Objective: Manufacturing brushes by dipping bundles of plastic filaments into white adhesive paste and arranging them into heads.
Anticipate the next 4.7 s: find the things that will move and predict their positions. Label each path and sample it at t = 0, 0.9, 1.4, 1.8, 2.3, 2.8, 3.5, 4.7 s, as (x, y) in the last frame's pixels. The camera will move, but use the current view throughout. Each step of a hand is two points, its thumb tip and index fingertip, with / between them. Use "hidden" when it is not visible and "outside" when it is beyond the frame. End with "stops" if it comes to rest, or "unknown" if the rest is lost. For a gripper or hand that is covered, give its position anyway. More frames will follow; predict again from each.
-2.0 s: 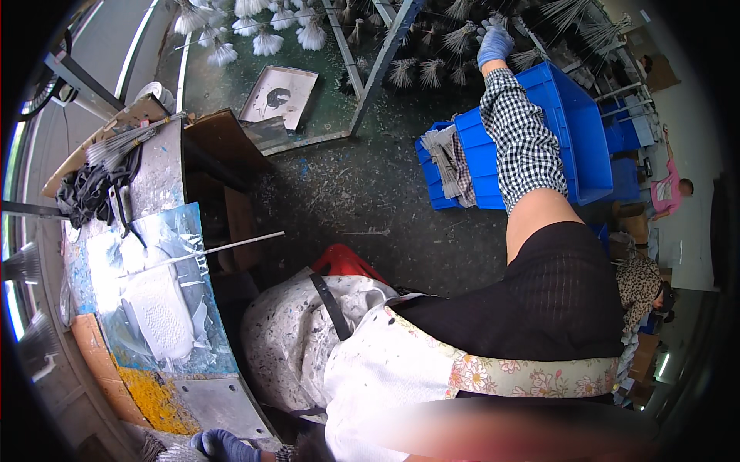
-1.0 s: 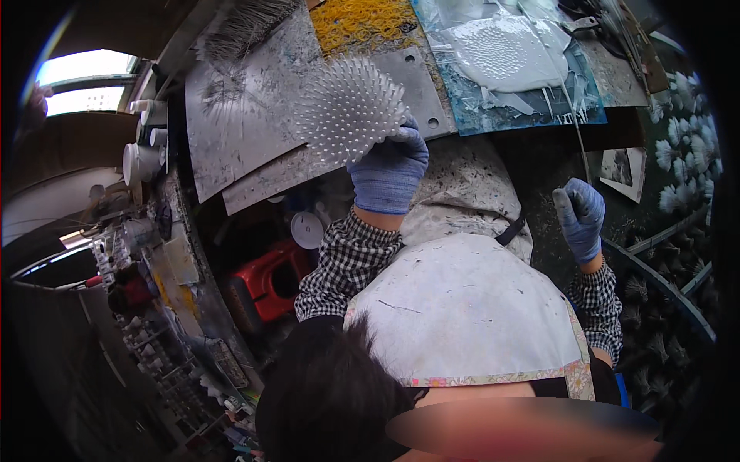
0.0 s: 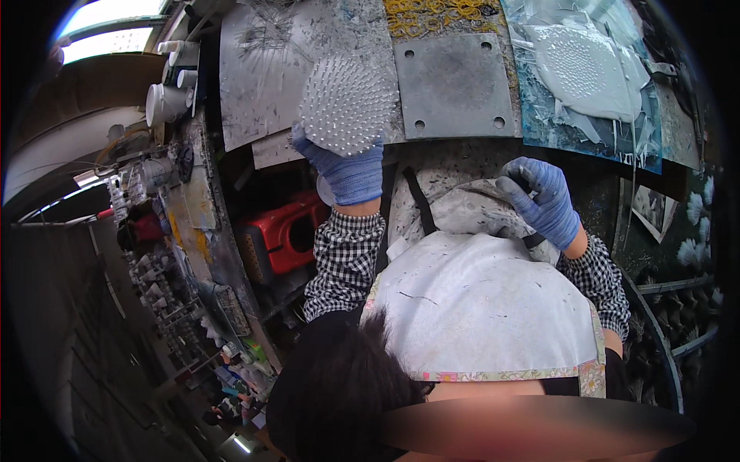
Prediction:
rubber-banded bundle of thin brushes: (346, 106) (376, 136) (390, 118) (455, 99) hidden hidden (535, 16) (354, 101)
left hand: (290, 130)/(316, 95) (368, 105)/(377, 96) (397, 100)/(385, 56) (475, 71)/(451, 12) (600, 49)/(608, 29) (591, 56)/(599, 50) (555, 30)/outside (307, 113)/(323, 90)
right hand: (502, 183)/(507, 180) (438, 101)/(432, 95) (429, 125)/(427, 97) (495, 111)/(490, 93) (578, 71)/(582, 67) (570, 62)/(572, 49) (610, 62)/(614, 44) (504, 154)/(502, 137)

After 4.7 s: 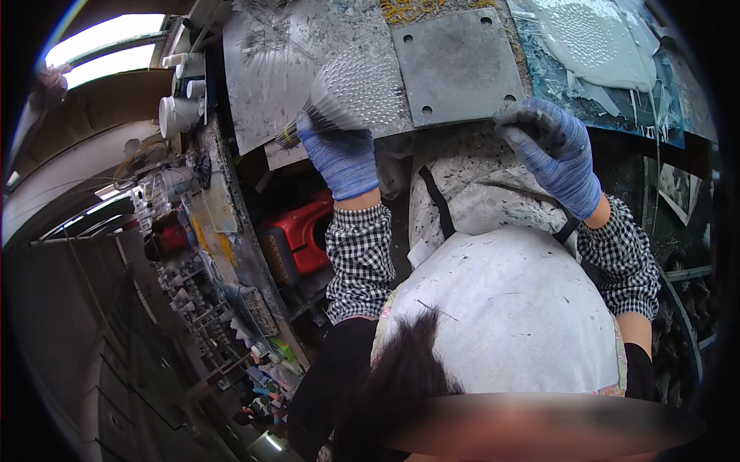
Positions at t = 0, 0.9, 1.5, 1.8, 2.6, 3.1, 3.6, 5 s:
rubber-banded bundle of thin brushes: (347, 98) (436, 71) (552, 51) hidden hidden (380, 23) (333, 95) (401, 85)
left hand: (298, 116)/(314, 91) (432, 27)/(435, 12) outside (595, 2)/outside (583, 13)/outside (315, 35)/(355, 5) (296, 117)/(319, 89) (420, 77)/(404, 45)
right hand: (509, 136)/(503, 116) (492, 90)/(490, 74) (575, 51)/(582, 44) (585, 41)/(587, 39) (577, 40)/(580, 37) (629, 112)/(633, 94) (503, 152)/(499, 142) (471, 117)/(471, 93)

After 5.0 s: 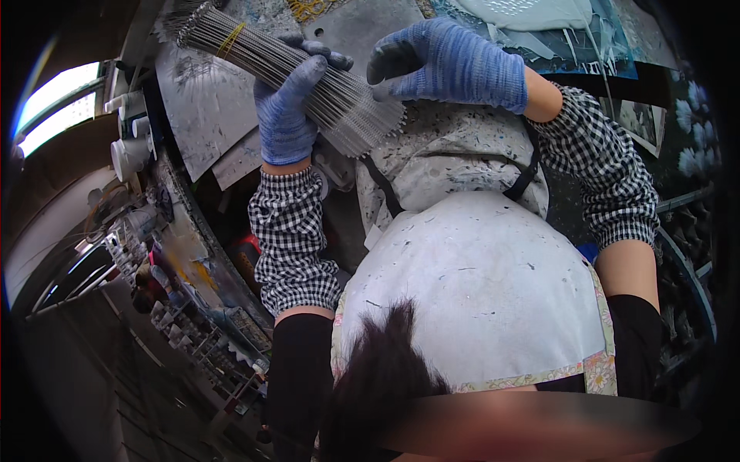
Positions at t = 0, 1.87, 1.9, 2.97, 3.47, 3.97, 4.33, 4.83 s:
rubber-banded bundle of thin brushes: (298, 81) outside outside (264, 69) (128, 52) outside hidden hidden
left hand: (313, 67)/(295, 39) outside outside (226, 57)/(255, 14) (98, 51)/(104, 51) unknown
right hand: (381, 92)/(379, 68) outside outside unknown

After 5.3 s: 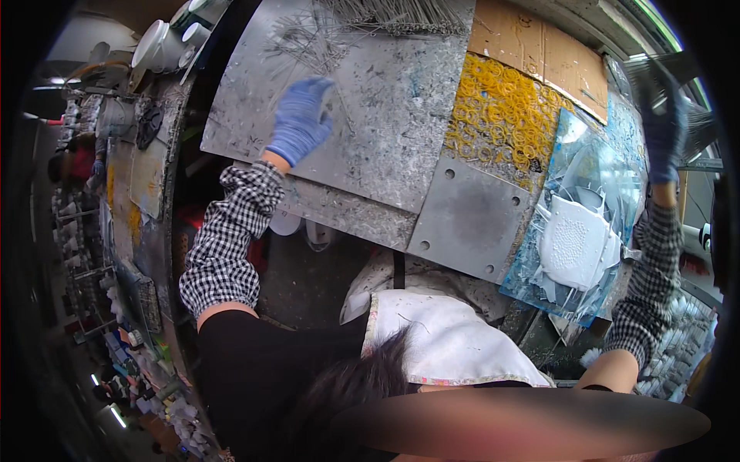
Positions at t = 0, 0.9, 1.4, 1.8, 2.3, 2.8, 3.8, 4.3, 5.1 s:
loose bunch of thin wire brushes: hidden (333, 28) (314, 57) (336, 21) (328, 67) (296, 86) (291, 100) (295, 107) (313, 118)
left hand: (330, 114)/(337, 82) (309, 21)/(330, 12) (301, 61)/(321, 38) (319, 27)/(347, 2) (315, 87)/(320, 57) (274, 132)/(308, 70) (289, 118)/(298, 91) (295, 124)/(309, 97) (306, 136)/(318, 87)
right hand: (644, 83)/(652, 65) (390, 112)/(402, 105) (405, 128)/(409, 124) (441, 166)/(435, 164) (439, 104)/(462, 118) (446, 78)/(461, 84) (420, 109)/(428, 115) (353, 58)/(361, 55) (329, 106)/(326, 99)

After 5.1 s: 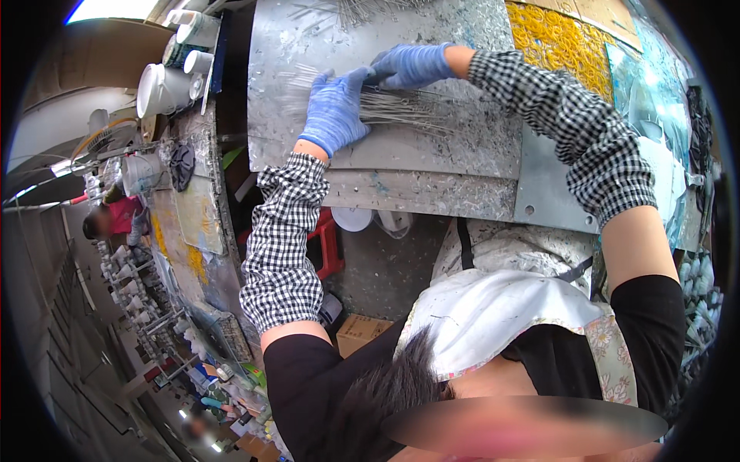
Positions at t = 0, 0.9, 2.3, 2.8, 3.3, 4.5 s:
loose bunch of thin wire brushes: (370, 104) (580, 150) (566, 140) (547, 180) (558, 198) (528, 201)
left hand: (368, 124)/(365, 70) (589, 170)/(594, 98) (588, 200)/(580, 153) (541, 211)/(555, 168) (530, 258)/(538, 209) (520, 262)/(515, 260)

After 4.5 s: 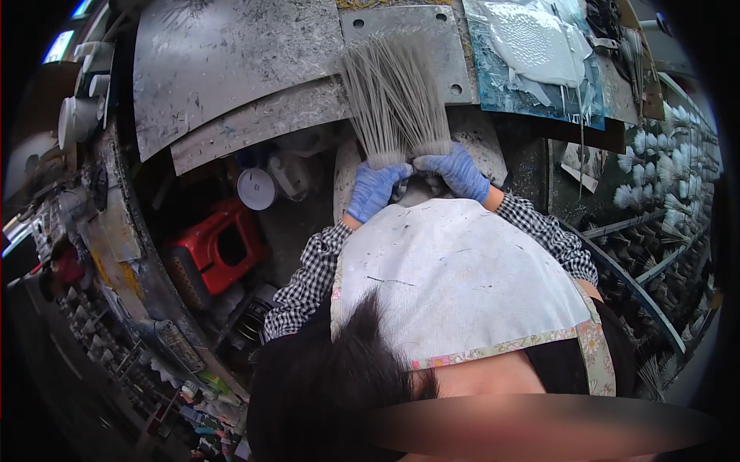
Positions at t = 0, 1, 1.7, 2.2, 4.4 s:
loose bunch of thin wire brushes: (395, 104) (553, 87) (389, 85) (384, 89) (411, 5)
left hand: (408, 171)/(406, 173) (212, 125)/(212, 122) (444, 165)/(436, 138) (448, 181)/(442, 156) (436, 11)/outside
right hand: (418, 165)/(415, 160) (507, 148)/(502, 129) (414, 181)/(420, 110) (422, 185)/(425, 115) outside

